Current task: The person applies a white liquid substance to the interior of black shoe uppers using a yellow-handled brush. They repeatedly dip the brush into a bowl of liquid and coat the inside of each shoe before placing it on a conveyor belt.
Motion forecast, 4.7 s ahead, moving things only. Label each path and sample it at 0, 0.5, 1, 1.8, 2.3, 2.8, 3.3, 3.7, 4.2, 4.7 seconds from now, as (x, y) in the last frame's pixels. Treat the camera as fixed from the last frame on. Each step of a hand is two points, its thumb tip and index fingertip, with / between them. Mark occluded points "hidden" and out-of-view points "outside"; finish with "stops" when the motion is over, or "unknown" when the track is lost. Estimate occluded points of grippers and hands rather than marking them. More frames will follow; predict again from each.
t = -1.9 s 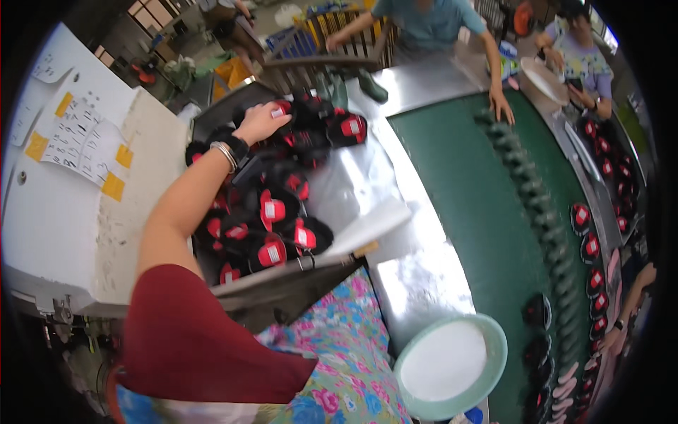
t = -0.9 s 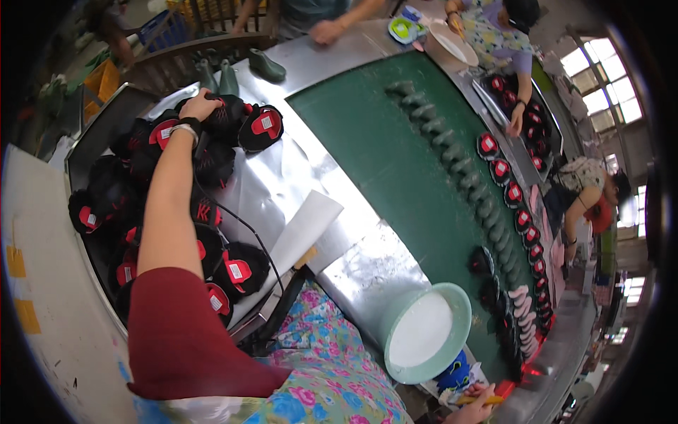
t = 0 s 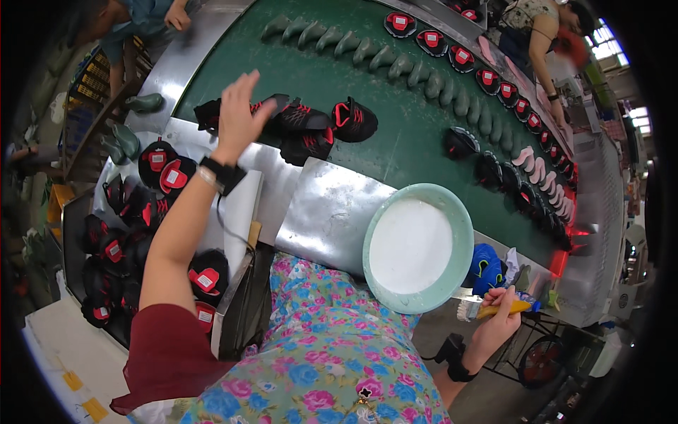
yellow-handled brush: (493, 308) (487, 300) (485, 280) (411, 310) (406, 316) (426, 266) (417, 267) (419, 278) (447, 274) (450, 285)
black shoe upper with red tongue: (306, 145) (307, 139) (356, 106) (409, 273) (372, 298) (349, 309) (365, 266) (379, 258) (367, 249) (398, 224)
black shoe upper with red tongue: (267, 111) (277, 96) stops
black shoe upper with red tongue: (211, 116) (229, 127) stops
left hand: (270, 104)/(258, 75) (306, 151)/(317, 126) (351, 126)/(345, 95) (364, 298)/(382, 241) (347, 304)/(357, 261) (322, 309)/(335, 272) (340, 266)/(347, 238) (353, 255)/(361, 222) (341, 233)/(354, 237) (371, 203)/(382, 201)
right hand: (513, 288)/(497, 302) (500, 283)/(483, 290) (489, 268)/(477, 273) (390, 314)/(396, 292) (384, 319)/(391, 302) (421, 267)/(426, 262) (414, 277)/(420, 265) (414, 276)/(418, 277) (443, 273)/(445, 266) (453, 281)/(453, 284)

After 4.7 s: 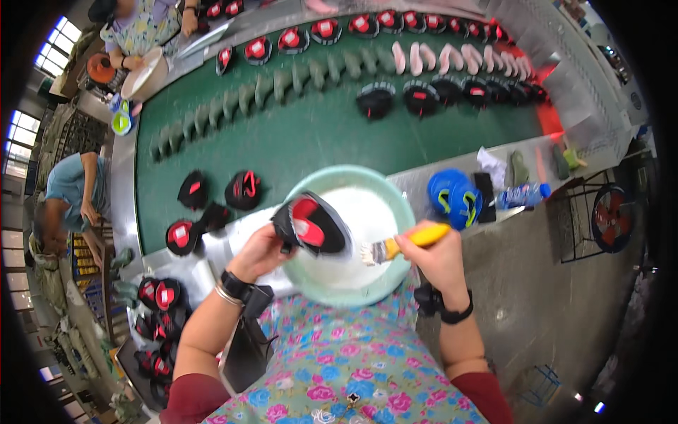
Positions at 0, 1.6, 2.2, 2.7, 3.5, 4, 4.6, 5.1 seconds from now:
yellow-handled brush: (403, 244) (340, 308) (372, 249) (363, 251) (344, 248) (345, 272) (300, 287) (396, 249)
black shoe upper with red tongue: (312, 225) (330, 122) stops
black shoe upper with red tongue: (244, 190) (323, 269) (318, 313) (313, 319) (298, 277) (298, 265) (303, 287) (272, 153)
left hand: (288, 223)/(299, 213) (294, 299)/(293, 252) (296, 344)/(301, 306) (290, 340)/(298, 310) (272, 291)/(277, 267) (281, 279)/(277, 249) (283, 266)/(299, 282) (254, 167)/(258, 155)
right hand: (400, 238)/(407, 240) (320, 323)/(320, 302) (364, 252)/(369, 247) (356, 253)/(362, 245) (339, 257)/(341, 245) (336, 272)/(347, 275) (304, 298)/(299, 286) (394, 246)/(397, 247)

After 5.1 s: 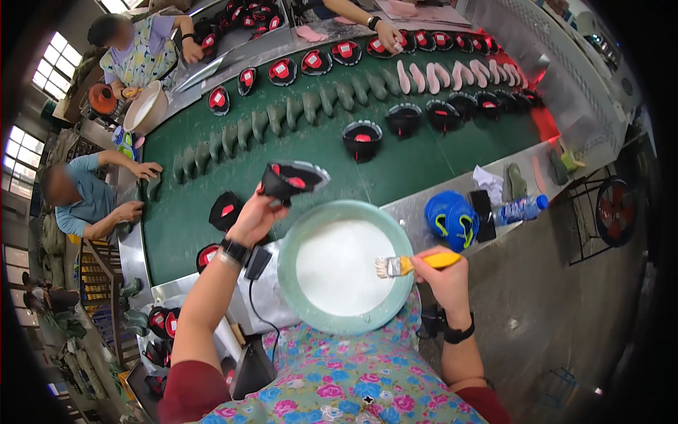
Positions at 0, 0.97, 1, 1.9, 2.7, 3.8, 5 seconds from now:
yellow-handled brush: (416, 264) (397, 258) (393, 261) (371, 299) (342, 284) (361, 289) (343, 281)
black shoe upper with red tongue: (292, 180) (318, 148) stops
black shoe upper with red tongue: (245, 240) (260, 228) (276, 246) (309, 375) (310, 305) (311, 312) (304, 146)
black shoe upper with red tongue: (226, 211) (226, 211) (226, 211) (226, 211) (226, 211) (226, 211) (264, 205)
left hand: (276, 194)/(279, 183) (250, 250)/(248, 244) (258, 259)/(257, 248) (309, 377)/(319, 361) (294, 313)/(298, 290) (298, 294)/(302, 304) (253, 210)/(245, 206)
right hand: (415, 261)/(417, 263) (372, 261)/(372, 249) (366, 266)/(367, 247) (360, 291)/(365, 284) (340, 288)/(345, 280) (357, 286)/(364, 280) (327, 268)/(320, 256)

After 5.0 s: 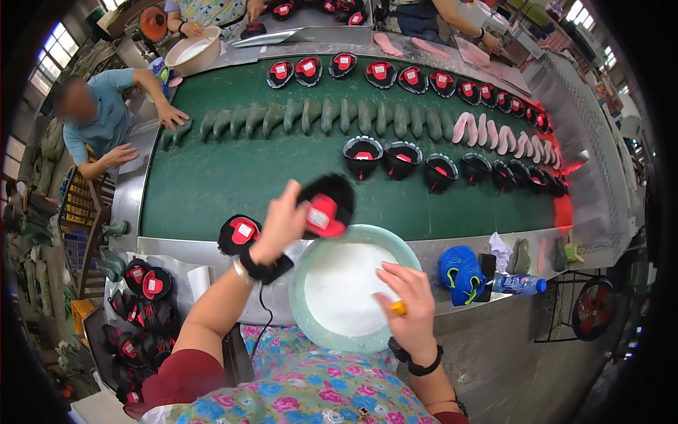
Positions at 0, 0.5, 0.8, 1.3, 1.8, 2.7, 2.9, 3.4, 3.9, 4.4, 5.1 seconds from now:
yellow-handled brush: (397, 308) (350, 363) (385, 317) (368, 315) (370, 331) (402, 311) (420, 303) (415, 302) (389, 299) (420, 322) (394, 324)
black shoe upper with red tongue: (325, 206) (322, 334) (301, 383) (314, 328) (322, 308) (322, 267) (324, 170) (356, 172) stops
black shoe upper with red tongue: (239, 233) (239, 233) (239, 233) (239, 233) (239, 233) (239, 233) (239, 233) (262, 237) (247, 237) (340, 347) (292, 393)
left hand: (306, 204)/(299, 196) (311, 342)/(315, 304) (299, 386)/(313, 367) (295, 326)/(299, 300) (307, 310)/(305, 281) (299, 257)/(311, 252) (306, 179)/(304, 162) (251, 227)/(241, 205) (272, 244)/(270, 225) (338, 318)/(344, 316) (293, 377)/(312, 363)
right hand: (383, 291)/(384, 280) (326, 373)/(327, 351) (377, 313)/(383, 306) (366, 324)/(369, 312) (367, 331)/(371, 331) (404, 307)/(406, 307) (423, 299)/(423, 300) (423, 286)/(419, 290) (369, 292)/(364, 291) (392, 329)/(390, 308) (389, 312)/(390, 306)

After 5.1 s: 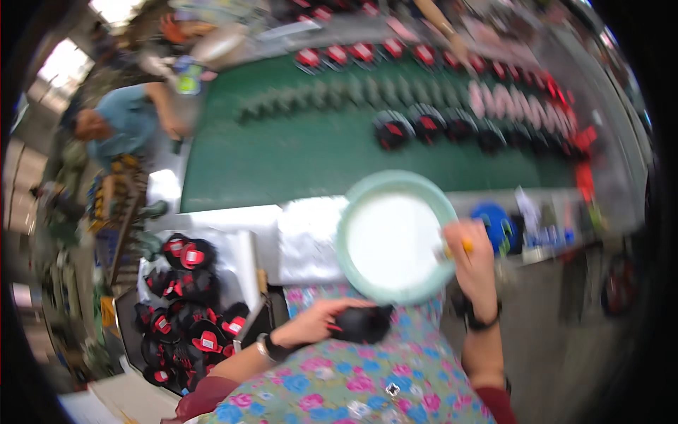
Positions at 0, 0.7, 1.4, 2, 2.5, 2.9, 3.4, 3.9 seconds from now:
yellow-handled brush: (453, 250) (418, 246) (422, 258) (427, 231) (457, 244) (467, 230) (452, 227) (434, 223)
black shoe upper with red tongue: (361, 323) (366, 265) (368, 240) (373, 263) (352, 130) (382, 128) stops
black shoe upper with red tongue: (196, 255) (196, 255) (196, 255) (196, 255) (196, 255) (196, 255) (209, 253) (221, 216)
black shoe upper with red tongue: (176, 248) (176, 248) (176, 248) (176, 248) (176, 248) (176, 248) (183, 244) (203, 229)
left hand: (351, 325)/(373, 305) (346, 267)/(351, 247) (354, 247)/(353, 223) (366, 252)/(374, 262) (345, 139)/(340, 126) (310, 179)/(314, 170) (199, 249)/(189, 248) (223, 221)/(218, 218)
right hand: (448, 236)/(447, 234) (419, 255)/(421, 244) (418, 255)/(423, 259) (422, 233)/(424, 228) (460, 239)/(461, 242) (481, 216)/(478, 225) (449, 212)/(443, 229) (414, 215)/(414, 219)

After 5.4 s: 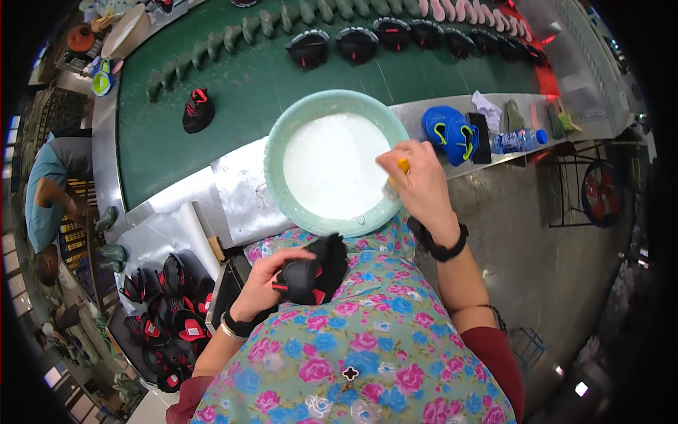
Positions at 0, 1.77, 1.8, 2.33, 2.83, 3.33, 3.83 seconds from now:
yellow-handled brush: (398, 170) (338, 174) (343, 165) (413, 156) (407, 147) (369, 128) (369, 193)
black shoe upper with red tongue: (314, 272) (320, 210) (321, 208) (263, 61) (287, 58) (287, 58) hidden
black shoe upper with red tongue: (197, 110) (197, 110) (197, 110) (197, 110) (238, 69) (290, 90) (526, 255)
left hand: (302, 275)/(311, 258) (300, 187)/(319, 199) (304, 187)/(322, 201) (251, 80)/(243, 65) (231, 102)/(214, 82) unknown
right hand: (379, 164)/(385, 161) (351, 176)/(353, 166) (348, 173)/(350, 163) (417, 147)/(420, 152) (411, 137)/(410, 142) (346, 136)/(357, 124) (343, 230)/(365, 194)

